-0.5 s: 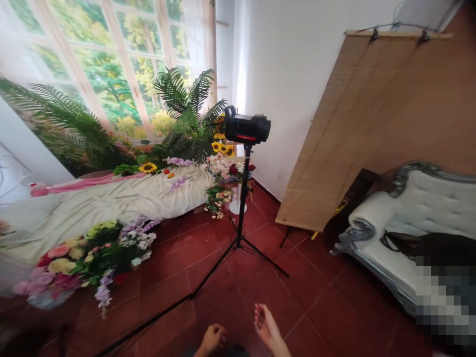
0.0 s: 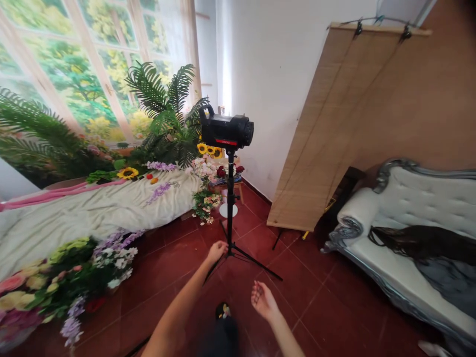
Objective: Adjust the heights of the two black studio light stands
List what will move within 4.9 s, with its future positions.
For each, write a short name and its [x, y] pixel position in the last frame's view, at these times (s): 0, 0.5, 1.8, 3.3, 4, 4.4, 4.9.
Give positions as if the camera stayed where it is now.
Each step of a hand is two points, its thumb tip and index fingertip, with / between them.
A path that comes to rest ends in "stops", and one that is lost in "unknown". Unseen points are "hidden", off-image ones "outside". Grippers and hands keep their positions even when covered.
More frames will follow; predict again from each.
black light stand with red-labelled ZHEYU light: [231, 188] [230, 180] [229, 179] [230, 178] [232, 157] [232, 158] [232, 153]
left hand: [227, 245]/[228, 247] [231, 199]/[229, 191] [236, 197]/[233, 193] stops
right hand: [257, 283]/[257, 283] [242, 203]/[242, 204] [235, 196]/[239, 198] [225, 189]/[228, 189] [221, 161]/[225, 168] [221, 160]/[225, 167] [221, 154]/[225, 162]

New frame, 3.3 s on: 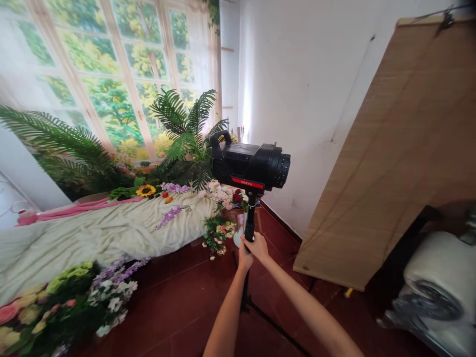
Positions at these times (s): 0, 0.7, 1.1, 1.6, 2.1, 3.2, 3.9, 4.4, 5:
black light stand with red-labelled ZHEYU light: [251, 218] [254, 191] [254, 193] [254, 187] [253, 191] stops
left hand: [258, 248]/[251, 235] [255, 250]/[251, 241] [256, 249]/[251, 241] [257, 250]/[251, 239] [255, 229]/[253, 237] stops
right hand: [243, 238]/[247, 238] [240, 203]/[245, 213] [240, 202]/[246, 212] [241, 195]/[246, 205] [240, 200]/[245, 209] [260, 242]/[260, 248] [259, 240]/[259, 252] [261, 242]/[261, 252] [260, 248]/[263, 252]

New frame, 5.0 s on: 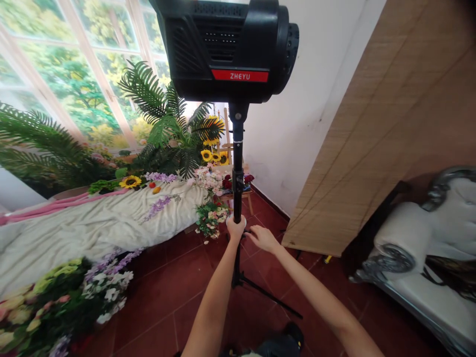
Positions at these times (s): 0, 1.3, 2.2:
black light stand with red-labelled ZHEYU light: [238, 180] [239, 182] [230, 290]

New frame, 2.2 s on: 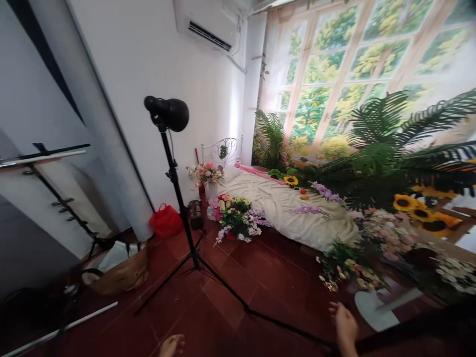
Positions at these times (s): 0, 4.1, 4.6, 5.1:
left hand: [186, 333]/[184, 336] [183, 199]/[184, 202] stops

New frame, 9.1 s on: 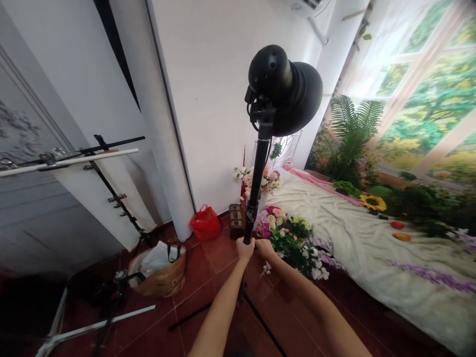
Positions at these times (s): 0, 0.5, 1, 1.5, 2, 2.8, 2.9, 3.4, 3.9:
black light stand with round lamp head: [252, 206] [252, 206] [253, 207] [252, 207] [252, 209] [254, 200] [253, 208] [249, 231] [248, 233]
left hand: [253, 239]/[253, 244] [254, 239]/[253, 243] [254, 238]/[253, 244] [254, 238]/[253, 244] [254, 238]/[254, 242] [254, 256]/[249, 247] [251, 256]/[248, 249] stops

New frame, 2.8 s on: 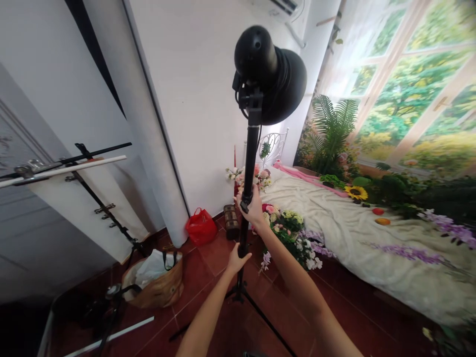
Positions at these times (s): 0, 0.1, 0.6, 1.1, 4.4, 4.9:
black light stand with round lamp head: [247, 198] [246, 206] [244, 228] [244, 231] [302, 351] hidden
left hand: [251, 253]/[245, 245] [248, 253]/[245, 247] [245, 256]/[244, 246] [246, 255]/[243, 247] outside unknown
right hand: [239, 197]/[246, 186] [239, 205]/[246, 194] [238, 232]/[242, 223] [242, 254]/[245, 241] unknown

